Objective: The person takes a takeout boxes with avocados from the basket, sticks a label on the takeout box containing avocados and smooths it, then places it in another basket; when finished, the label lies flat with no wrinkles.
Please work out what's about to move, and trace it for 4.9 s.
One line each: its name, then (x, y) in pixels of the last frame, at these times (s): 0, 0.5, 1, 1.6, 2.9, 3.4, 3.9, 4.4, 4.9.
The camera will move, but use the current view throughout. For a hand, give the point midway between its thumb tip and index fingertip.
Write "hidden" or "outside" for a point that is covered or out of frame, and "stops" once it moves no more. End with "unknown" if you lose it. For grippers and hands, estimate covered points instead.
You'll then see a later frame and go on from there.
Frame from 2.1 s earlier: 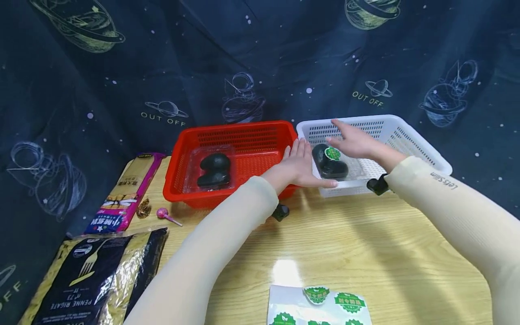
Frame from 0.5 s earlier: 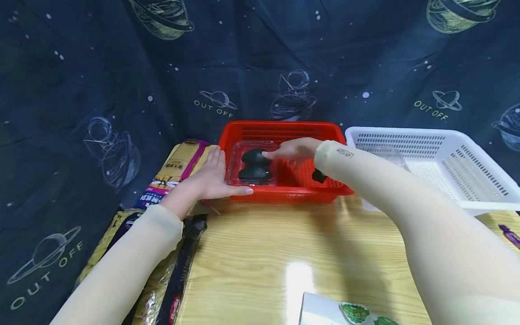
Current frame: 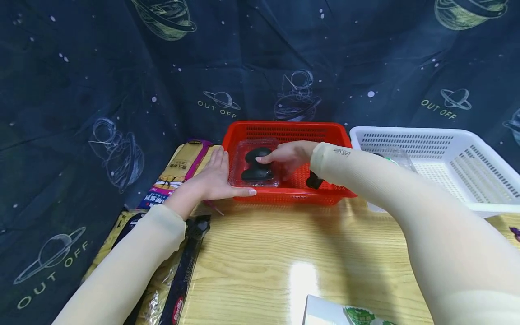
clear takeout box with two avocados: (257, 163) (260, 161) (277, 140) (354, 243) (349, 249) (358, 252) stops
right hand: (255, 163) (260, 144) (282, 120) (365, 216) (353, 227) (351, 223) (354, 241) (350, 243) (352, 237)

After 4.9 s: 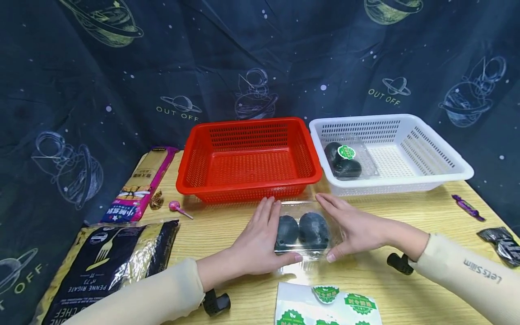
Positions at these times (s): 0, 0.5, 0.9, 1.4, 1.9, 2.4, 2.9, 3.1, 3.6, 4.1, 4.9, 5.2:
white sheet of green labels: (327, 308) (327, 308) (327, 308) (327, 308) (330, 311) (333, 314) (324, 257) (321, 257) (318, 249) (315, 250) (320, 306) (322, 306)
round green label sticker: (326, 293) (326, 293) (326, 293) (326, 293) (329, 299) (331, 302) (325, 249) (321, 242) (316, 227) (313, 227) (316, 209) (313, 219)
left hand: (282, 225) (284, 224) (283, 224) (283, 223) (283, 223) (284, 224) (296, 227) (297, 239) (290, 234) (288, 233) (296, 290) (287, 291)
right hand: (312, 223) (312, 223) (313, 221) (322, 273) (313, 296) (319, 302) (313, 256) (308, 246) (302, 227) (305, 233) (312, 214) (304, 210)

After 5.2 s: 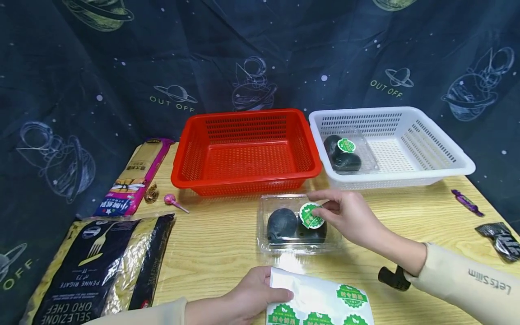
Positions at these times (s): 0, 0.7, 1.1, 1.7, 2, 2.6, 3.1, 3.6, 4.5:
round green label sticker: (311, 215) (299, 212) (299, 213) (298, 217) (297, 217) (296, 218) hidden hidden hidden
left hand: (284, 286) (268, 280) (263, 216) (278, 217) unknown
right hand: (303, 206) (293, 208) (292, 208) (291, 213) (290, 215) (286, 213) (272, 230) (274, 235) (271, 236)

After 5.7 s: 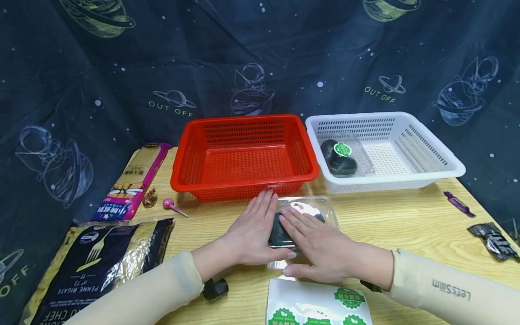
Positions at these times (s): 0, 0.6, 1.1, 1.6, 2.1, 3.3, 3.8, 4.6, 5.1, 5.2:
right hand: (275, 241) (286, 238) (276, 248) (301, 245) (291, 242) (300, 251) (276, 251) (292, 245) (288, 239) (293, 238)

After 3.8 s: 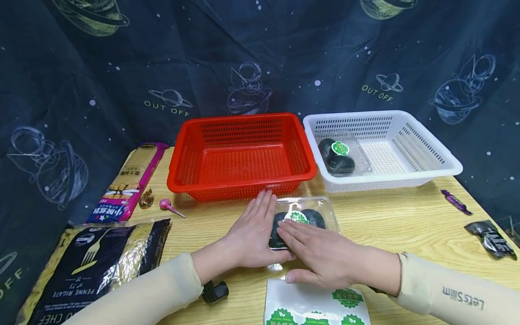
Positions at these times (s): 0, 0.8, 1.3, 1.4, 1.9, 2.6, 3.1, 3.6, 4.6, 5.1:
clear takeout box with two avocados: (298, 227) (298, 228) (297, 228) (297, 228) (298, 228) (302, 234) (307, 234) (306, 235) (318, 233) (323, 233)
round green label sticker: (297, 218) (297, 218) (297, 218) (297, 218) (297, 221) (302, 226) (305, 224) (307, 229) (319, 225) (322, 226)
right hand: (274, 252) (290, 246) (286, 239) (291, 238) (318, 210) (322, 210) (319, 222) (316, 214) (324, 210) (327, 210)

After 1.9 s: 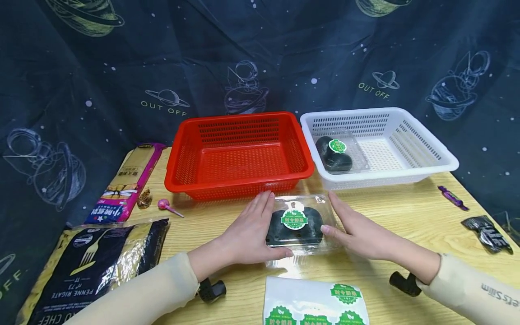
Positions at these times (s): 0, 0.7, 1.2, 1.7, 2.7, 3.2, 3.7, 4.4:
clear takeout box with two avocados: (296, 226) (300, 232) (304, 231) (304, 233) (316, 230) (321, 231) (321, 231) (408, 229)
round green label sticker: (294, 219) (299, 224) (302, 222) (304, 226) (316, 223) (318, 223) (320, 223) (409, 216)
left hand: (276, 220) (277, 218) (271, 221) (276, 209) (289, 208) (324, 160) (322, 159) unknown
right hand: (315, 208) (319, 207) (316, 219) (314, 212) (322, 207) (324, 207) (326, 208) (408, 198)

